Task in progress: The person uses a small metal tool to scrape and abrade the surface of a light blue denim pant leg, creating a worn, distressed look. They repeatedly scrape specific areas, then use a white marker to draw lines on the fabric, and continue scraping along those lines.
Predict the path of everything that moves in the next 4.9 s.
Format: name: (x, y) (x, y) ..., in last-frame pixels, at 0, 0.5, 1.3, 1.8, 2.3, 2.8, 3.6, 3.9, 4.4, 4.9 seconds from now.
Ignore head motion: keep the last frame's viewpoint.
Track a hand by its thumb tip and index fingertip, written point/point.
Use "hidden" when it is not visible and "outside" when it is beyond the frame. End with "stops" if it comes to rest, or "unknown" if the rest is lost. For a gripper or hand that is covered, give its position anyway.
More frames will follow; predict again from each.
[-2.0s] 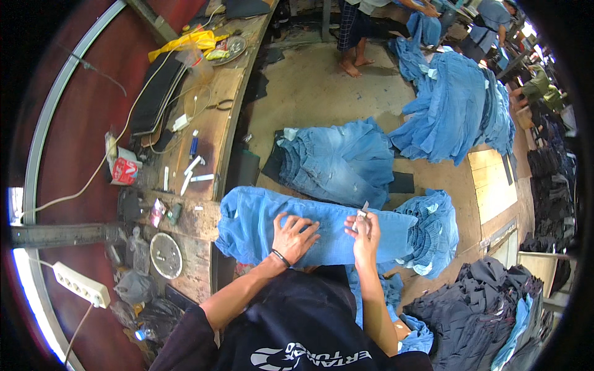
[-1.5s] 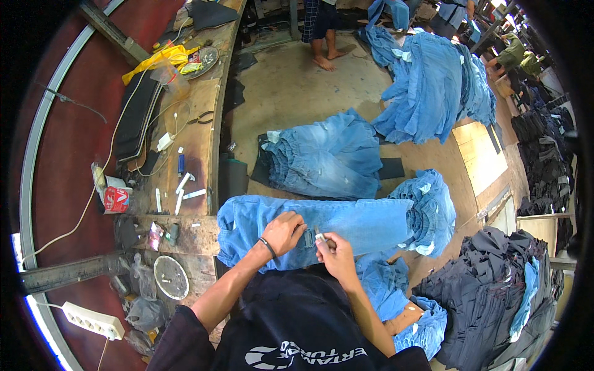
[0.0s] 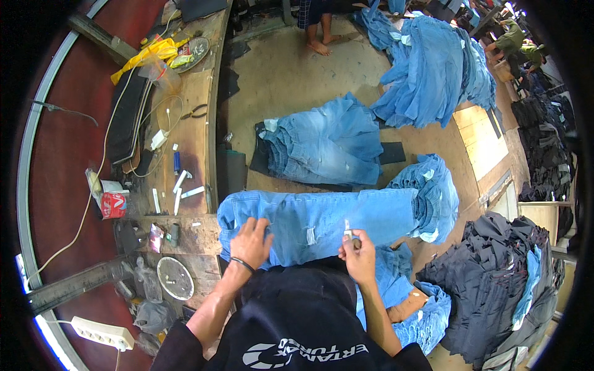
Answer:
light blue denim pants: (316, 225) (315, 224) (316, 223) (316, 225) (328, 220) (333, 221) (369, 196) (365, 218) (335, 223) (308, 229)
small metal scraping tool: (352, 236) (348, 241) (319, 261) (408, 204) (436, 196) (449, 205) (449, 177) (414, 203) (378, 227) (369, 231)
left hand: (275, 233)/(268, 231) (308, 251)/(304, 250) (307, 259)/(304, 262) (238, 251)/(222, 241) (242, 262)/(237, 266) (261, 254)/(242, 254) (306, 189)/(310, 187) (338, 234)/(335, 236) (303, 230)/(297, 241) (239, 237)/(237, 237)
right hand: (344, 237)/(345, 236) (342, 244)/(343, 240) (315, 265)/(315, 258) (400, 196)/(403, 195) (427, 188)/(428, 192) (442, 197)/(441, 201) (442, 166)/(441, 157) (409, 192)/(408, 197) (371, 219)/(379, 216) (365, 219)/(370, 221)

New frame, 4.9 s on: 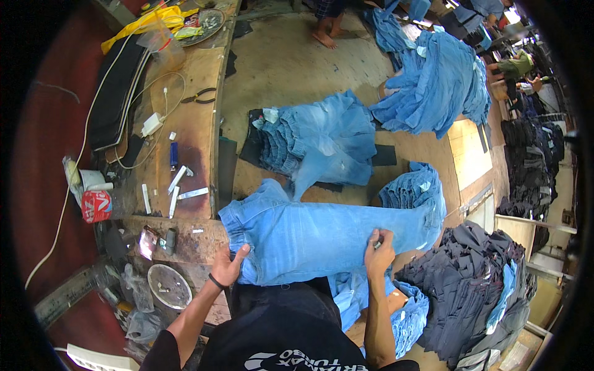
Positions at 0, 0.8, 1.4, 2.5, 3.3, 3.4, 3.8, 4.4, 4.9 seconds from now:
light blue denim pants: (320, 239) (316, 235) (318, 232) (307, 229) stops
small metal scraping tool: (378, 243) (281, 213) (190, 208) stops
white pen-like marking tool: (193, 194) (193, 194) (182, 197) (291, 253) (294, 259) (294, 261) (298, 258) (295, 267) (296, 247)
left hand: (246, 246)/(242, 244) (343, 199)/(322, 201) (348, 202)/(335, 206) (337, 189)/(324, 181) (337, 186)/(323, 179) (337, 186)/(322, 179) (336, 184)/(321, 179) stops
right hand: (374, 231)/(378, 233) (283, 221)/(281, 205) (195, 201)/(188, 188) (291, 253)/(294, 239) (294, 256)/(296, 241) (295, 257)/(296, 243) (297, 256)/(300, 243) (296, 265)/(297, 252) (296, 249)/(298, 235)

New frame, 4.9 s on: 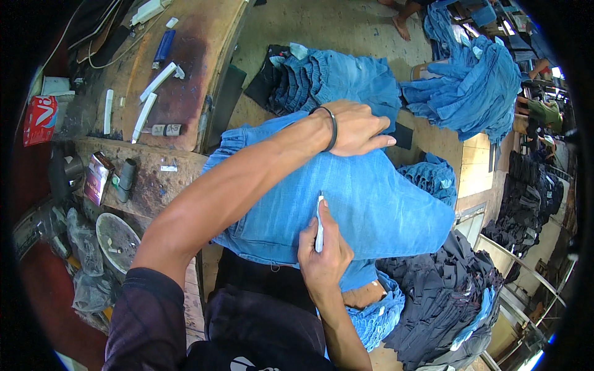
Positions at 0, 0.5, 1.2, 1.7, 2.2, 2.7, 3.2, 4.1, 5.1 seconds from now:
light blue denim pants: (330, 198) (332, 197) (331, 197) (332, 198) (333, 196) (331, 198) (332, 198) (333, 199) (348, 211)
white pen-like marking tool: (319, 223) (323, 222) (324, 222) (327, 228) (330, 230) (321, 246) (326, 231) (337, 248) (428, 233)
left hand: (391, 143)/(367, 134) (390, 142)/(367, 134) (390, 140)/(367, 132) (389, 138)/(365, 131) (389, 138)/(365, 132) (388, 136)/(365, 131) (389, 135)/(366, 131) (387, 136)/(363, 131) (375, 187)/(368, 155)
right hand: (314, 224)/(325, 204) (316, 219)/(327, 200) (318, 220)/(329, 201) (320, 227)/(331, 208) (321, 232)/(332, 213) (316, 240)/(327, 220) (320, 234)/(330, 215) (335, 245)/(349, 230) (422, 233)/(426, 229)

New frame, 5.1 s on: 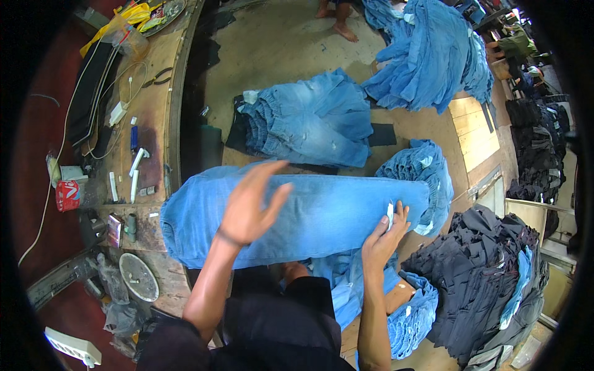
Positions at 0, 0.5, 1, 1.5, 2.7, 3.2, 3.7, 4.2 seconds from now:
light blue denim pants: (297, 218) (293, 213) (289, 214) stops
white pen-like marking tool: (390, 216) (352, 234) (321, 233) (319, 226) (321, 248) (323, 227) (324, 228) (327, 241)
left hand: (286, 190)/(276, 166) (322, 190)/(288, 191) (328, 180)/(302, 180) (329, 178)/(302, 178) stops
right hand: (383, 218)/(388, 213) (348, 233)/(352, 222) (318, 233)/(319, 215) (316, 227)/(318, 208) (318, 246)/(320, 227) (320, 228)/(322, 209) (320, 229)/(324, 210) (324, 239)/(327, 220)

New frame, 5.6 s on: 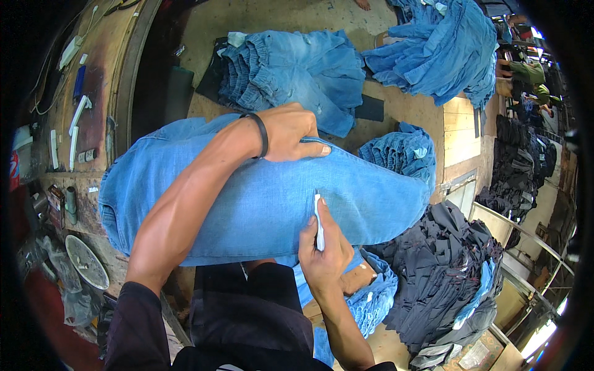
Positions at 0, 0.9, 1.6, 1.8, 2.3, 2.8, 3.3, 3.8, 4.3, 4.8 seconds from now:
light blue denim pants: (266, 199) (263, 198) (264, 198) (228, 207) (221, 213) (242, 215) (309, 202) (322, 201) (315, 204) (320, 206)
small metal scraping tool: (86, 156) (86, 156) (86, 156) (86, 156) (123, 128) (196, 91) (392, 200) stops
white pen-like marking tool: (319, 222) (321, 222) (376, 246) (272, 180) (81, 195) (86, 190) stops
left hand: (328, 153)/(294, 146) (328, 151)/(294, 144) (310, 140)/(288, 133) (186, 171)/(167, 152) (155, 219)/(126, 200) (163, 203)/(164, 199) (203, 199)/(207, 207) (230, 198)/(208, 184) (227, 199)/(223, 188) (270, 218)/(270, 211)
right hand: (312, 219)/(323, 199) (316, 221)/(324, 203) (366, 243)/(368, 235) (267, 178)/(279, 167) (103, 179)/(99, 162) (208, 110)/(219, 96) (385, 202)/(394, 191) stops

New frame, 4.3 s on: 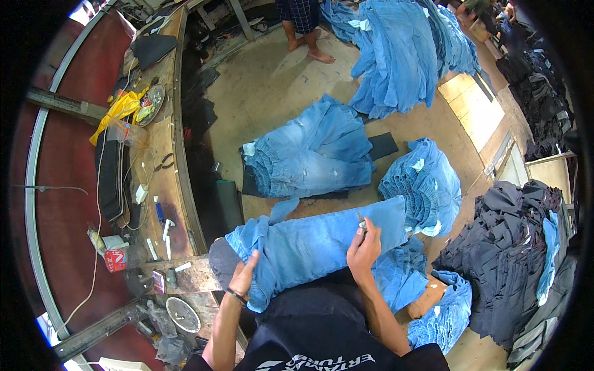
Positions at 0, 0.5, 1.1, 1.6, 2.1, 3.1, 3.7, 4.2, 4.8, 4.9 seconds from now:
light blue denim pants: (314, 246) (316, 246) (323, 243) stops
small metal scraping tool: (362, 224) (365, 224) (343, 252) (352, 245) (332, 258) (335, 255) (334, 258) stops
left hand: (261, 256)/(263, 253) (285, 260)/(291, 258) (306, 256)/(311, 256) (322, 254)/(321, 248) (310, 264)/(313, 259) (315, 254)/(317, 250) stops
right hand: (362, 229)/(366, 219) (363, 229)/(369, 219) (332, 245)/(340, 259) (342, 240)/(351, 254) (319, 259)/(323, 263) stops

